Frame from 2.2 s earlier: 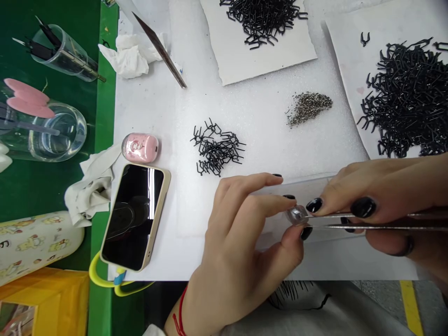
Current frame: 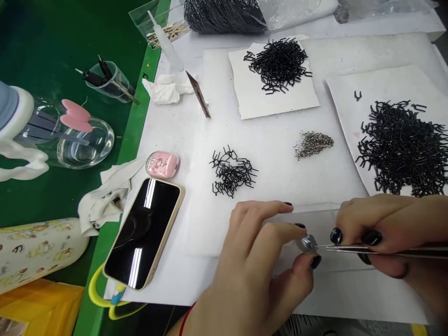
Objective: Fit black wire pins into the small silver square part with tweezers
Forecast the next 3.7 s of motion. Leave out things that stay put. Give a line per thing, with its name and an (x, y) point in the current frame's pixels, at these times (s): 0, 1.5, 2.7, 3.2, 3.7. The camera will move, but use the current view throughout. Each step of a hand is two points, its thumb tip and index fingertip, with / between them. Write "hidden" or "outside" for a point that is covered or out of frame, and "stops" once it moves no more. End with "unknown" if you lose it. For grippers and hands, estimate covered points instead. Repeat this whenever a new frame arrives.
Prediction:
metal tweezers: (385, 251) (398, 171) (385, 159) (389, 195) (395, 247)
right hand: (357, 253)/(360, 261) (363, 176)/(365, 170) (331, 166)/(327, 159) unknown

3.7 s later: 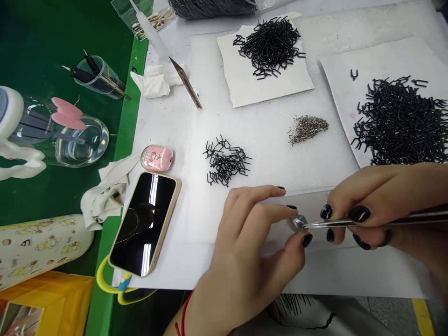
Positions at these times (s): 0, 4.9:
small silver square part: (300, 223) (370, 272)

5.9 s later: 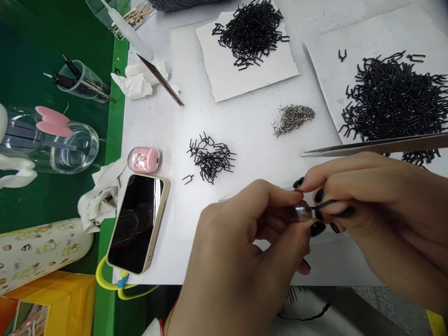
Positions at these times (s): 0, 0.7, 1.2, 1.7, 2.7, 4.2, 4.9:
metal tweezers: (382, 147) (376, 151) (372, 151) (368, 151) (371, 153) (356, 160) (345, 159)
left hand: (301, 228)/(314, 222) (308, 222)/(311, 217) (304, 224)/(309, 217) (306, 224)/(312, 218) (306, 225)/(311, 219) (308, 226)/(314, 223) (302, 228)/(315, 226)
right hand: (326, 201)/(309, 217) (332, 203)/(314, 206) (329, 208)/(311, 206) (333, 199)/(315, 204) (333, 207)/(315, 210) (307, 243)/(309, 225) (317, 209)/(313, 219)

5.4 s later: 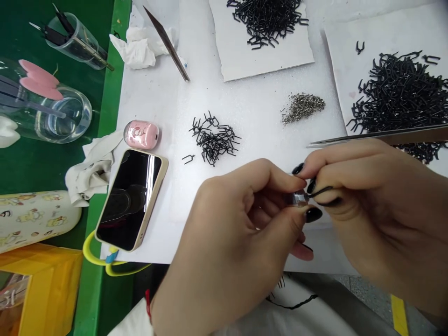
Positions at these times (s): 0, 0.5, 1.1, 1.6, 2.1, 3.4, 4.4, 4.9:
metal tweezers: (385, 137) (426, 129) hidden hidden outside hidden (405, 119) (386, 117)
small silver square part: (299, 198) (302, 196) hidden hidden hidden hidden (308, 203) (286, 206)
black forked wire pin: (320, 192) (342, 201) (379, 217) (367, 214) (346, 205) (340, 200) hidden hidden
left hand: (300, 212)/(317, 204) (288, 200)/(305, 195) unknown

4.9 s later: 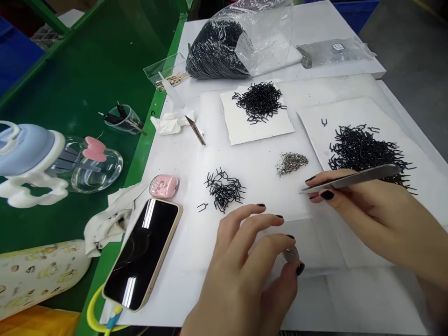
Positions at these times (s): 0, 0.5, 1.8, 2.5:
metal tweezers: (350, 180) (350, 184) (323, 175) hidden
left hand: (278, 255)/(293, 249) (281, 251)/(290, 247) (283, 254)/(291, 253) (292, 258)/(287, 249)
right hand: (326, 198)/(309, 188) (314, 190)/(308, 180) (299, 178)/(302, 177) unknown

